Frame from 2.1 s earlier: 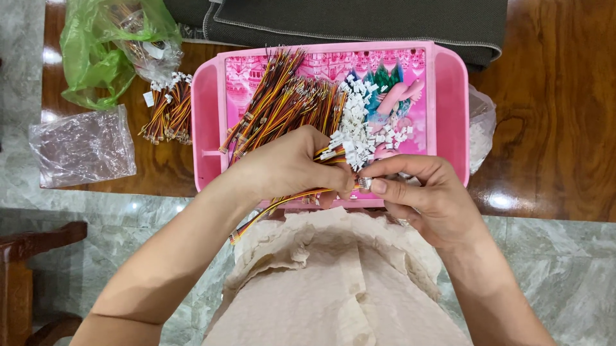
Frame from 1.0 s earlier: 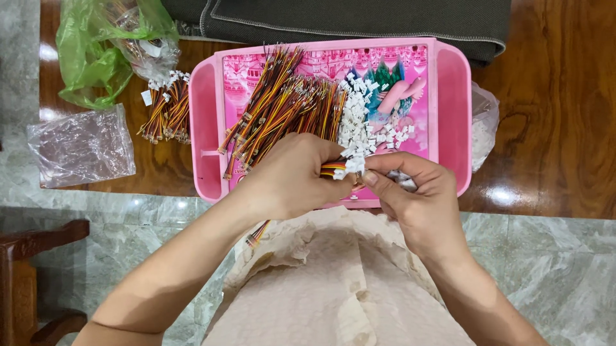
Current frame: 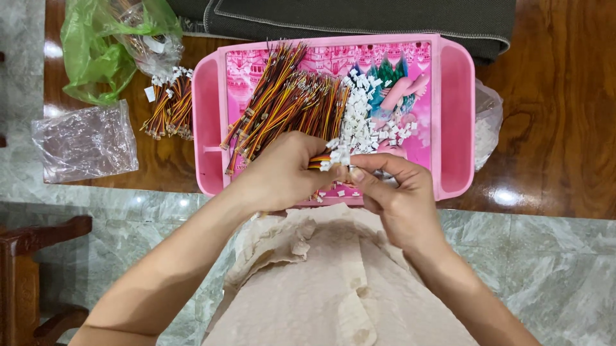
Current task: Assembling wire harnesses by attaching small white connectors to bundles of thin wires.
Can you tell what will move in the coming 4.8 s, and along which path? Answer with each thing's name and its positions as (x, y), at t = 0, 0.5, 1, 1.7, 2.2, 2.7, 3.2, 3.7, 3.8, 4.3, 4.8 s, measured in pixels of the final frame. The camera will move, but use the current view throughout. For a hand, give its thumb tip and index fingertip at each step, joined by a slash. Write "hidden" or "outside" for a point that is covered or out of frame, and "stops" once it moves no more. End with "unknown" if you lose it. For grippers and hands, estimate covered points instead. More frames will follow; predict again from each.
bundle of wires with white connectors: (321, 161) (329, 155) (311, 147) (304, 142) (322, 156) (310, 156) (307, 154) (310, 156) (308, 156) (314, 163) (317, 164)
handful of small white connectors: (385, 177) hidden hidden hidden hidden (394, 187) (383, 182) (381, 179) (381, 180) (391, 197) (395, 194)
red, yellow and brown wire strand: hidden hidden (346, 124) (346, 128) (329, 196) (311, 194) (306, 191) (303, 192) (303, 194) (307, 198) (303, 204)
left hand: (328, 171)/(327, 180) (328, 161)/(319, 151) (340, 164)/(327, 168) (350, 147)/(342, 154) (355, 176)/(344, 185) (345, 177)/(342, 189) (339, 173)/(335, 181) (338, 183)/(333, 189) (340, 181)/(334, 188) (338, 194)/(328, 201) (343, 198)/(333, 199)
right hand: (354, 173)/(352, 163) (355, 163)/(351, 168) (343, 171)/(336, 167) (336, 198)/(336, 203) (388, 157)/(372, 158) (390, 141)/(359, 139) (378, 161)/(361, 144) (376, 155)/(361, 147) (377, 151)/(360, 152) (370, 167)/(362, 162) (366, 183)/(356, 166)

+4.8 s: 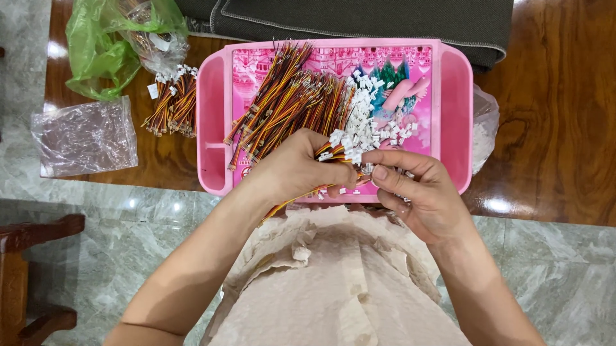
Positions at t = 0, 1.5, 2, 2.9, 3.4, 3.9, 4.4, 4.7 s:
bundle of wires with white connectors: (329, 153) (328, 152) (334, 148) (340, 153) (345, 153) (343, 153) (336, 137) (336, 144)
handful of small white connectors: (404, 185) (400, 178) (399, 171) (393, 170) hidden hidden hidden (389, 200)
red, yellow and brown wire strand: hidden hidden hidden hidden hidden hidden (349, 127) (371, 126)
left hand: (354, 187)/(344, 187) (353, 170)/(343, 178) (350, 164)/(348, 166) (344, 168)/(349, 151) (343, 164)/(334, 157) (342, 162)/(330, 156) (345, 155)/(333, 155) (375, 158)/(354, 167)
right hand: (376, 173)/(365, 158) (368, 170)/(364, 157) (368, 163)/(366, 153) (361, 159)/(360, 151) (377, 159)/(370, 167) (362, 171)/(356, 172) (346, 171)/(340, 173) (367, 171)/(358, 177)

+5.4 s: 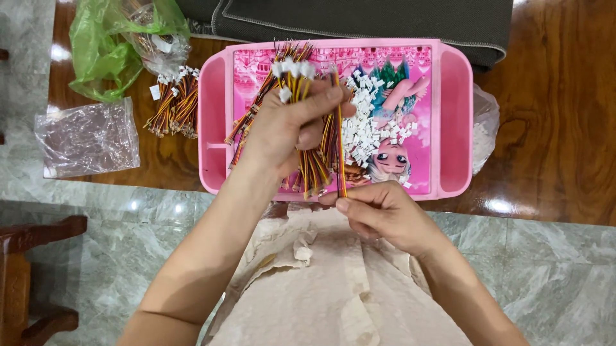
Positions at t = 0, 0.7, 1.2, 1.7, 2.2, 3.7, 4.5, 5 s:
bundle of wires with white connectors: (295, 96) (330, 151) (330, 149) (331, 146) (320, 145) (317, 153) (321, 143) (325, 148)
red, yellow and brown wire strand: (340, 139) (335, 193) (334, 192) (324, 189) (317, 182) hidden (308, 182) (309, 185)
left hand: (339, 90)/(343, 96) (364, 172)/(360, 168) (366, 172)/(362, 165) (371, 165)/(367, 162) (354, 160)/(352, 156) (355, 171)/(351, 173) (354, 179)/(348, 175) (348, 183)/(345, 176)
right hand: (338, 204)/(326, 205) (384, 146)/(377, 150) (383, 151)/(374, 151) (381, 145)/(369, 144) (374, 153)/(363, 140) (364, 161)/(354, 155) (375, 170)/(365, 155) (368, 171)/(364, 155)

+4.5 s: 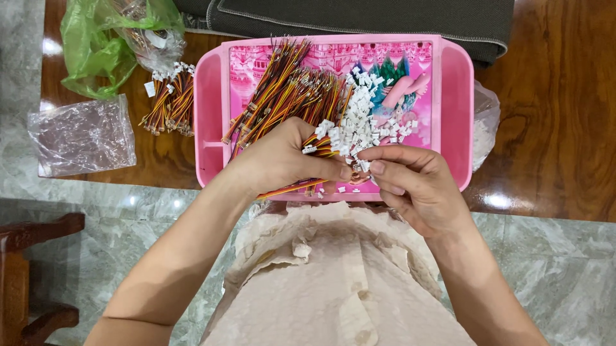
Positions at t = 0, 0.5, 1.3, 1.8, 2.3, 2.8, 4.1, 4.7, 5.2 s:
bundle of wires with white connectors: (320, 144) (323, 149) (327, 151) (321, 152) (324, 155) (322, 160) (312, 152) (306, 142) (295, 121)
red, yellow and brown wire strand: hidden hidden hidden hidden hidden hidden hidden (340, 119) (331, 128)
left hand: (353, 181)/(347, 176) (347, 185)/(343, 178) (348, 188)/(344, 183) (345, 171)/(337, 181) (345, 169)/(335, 180) (344, 173)/(326, 185) (316, 163)/(310, 150) (335, 157)/(329, 153) (333, 121)/(330, 126)
right hand: (374, 170)/(365, 155) (367, 172)/(363, 156) (367, 180)/(363, 168) (365, 169)/(362, 158) (363, 168)/(361, 157) (359, 172)/(357, 162) (325, 168)/(330, 165) (335, 149)/(333, 157) (330, 180)/(326, 183)

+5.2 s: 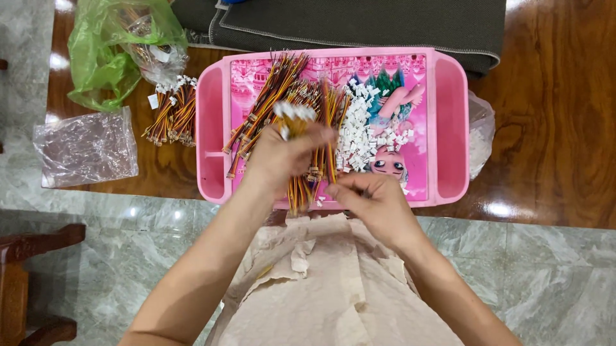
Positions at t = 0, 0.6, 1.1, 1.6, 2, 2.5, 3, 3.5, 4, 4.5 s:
bundle of wires with white connectors: (295, 133) (321, 151) (315, 152) (317, 155) (319, 156) (326, 156) (330, 155) (331, 155) (330, 153) (335, 152)
handful of small white connectors: hidden hidden hidden (389, 179) (397, 193) hidden hidden hidden hidden (396, 169)
red, yellow and brown wire strand: (329, 139) (326, 191) (322, 190) (318, 194) (318, 196) (307, 199) (305, 200) (301, 199) (300, 198) hidden
left hand: (331, 133)/(329, 138) (367, 170)/(362, 167) (357, 170)/(358, 163) (357, 179)/(353, 171) (354, 185)/(351, 177) (354, 195)/(352, 185) (352, 197)/(347, 189) (351, 194)/(345, 190) (345, 187)/(341, 184) (348, 169)/(346, 182)
right hand: (330, 190)/(325, 192) (376, 150)/(366, 147) (384, 153)/(365, 155) (378, 158)/(369, 147) (378, 173)/(361, 158) (377, 187)/(365, 171) (373, 186)/(366, 171) (375, 185)/(368, 171) (368, 181)/(365, 168) (368, 165)/(367, 156)

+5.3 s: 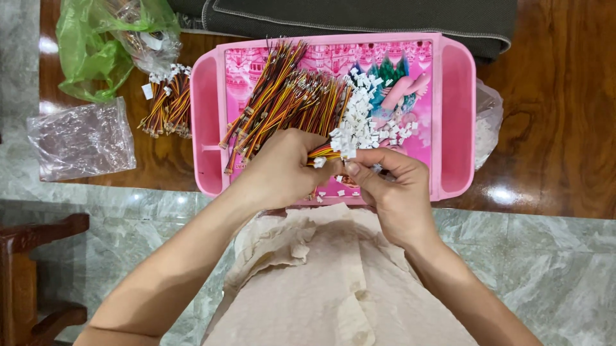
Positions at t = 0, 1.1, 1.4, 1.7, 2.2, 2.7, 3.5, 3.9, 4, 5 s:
bundle of wires with white connectors: (322, 153) (260, 125) (274, 128) hidden hidden hidden (232, 156) (307, 154) (304, 145) (343, 182)
red, yellow and brown wire strand: hidden (334, 127) (334, 127) (347, 127) (380, 113) (383, 112) (374, 110) (348, 113) (344, 120) (349, 229)
left hand: (331, 169)/(329, 173) (280, 150)/(270, 144) (305, 134)/(301, 152) (329, 138)/(323, 151) (315, 116)/(313, 120) (301, 124)/(302, 123) (290, 174)/(303, 159) (347, 161)/(341, 163) (347, 153)/(342, 157) (388, 215)/(369, 220)
right hand: (350, 165)/(348, 156) (334, 163)/(324, 170) (306, 179)/(300, 180) (340, 172)/(335, 178) (365, 159)/(358, 160) (366, 157)/(361, 161) (357, 170)/(344, 170) (341, 183)/(338, 189) (343, 187)/(337, 188) (389, 171)/(378, 169)

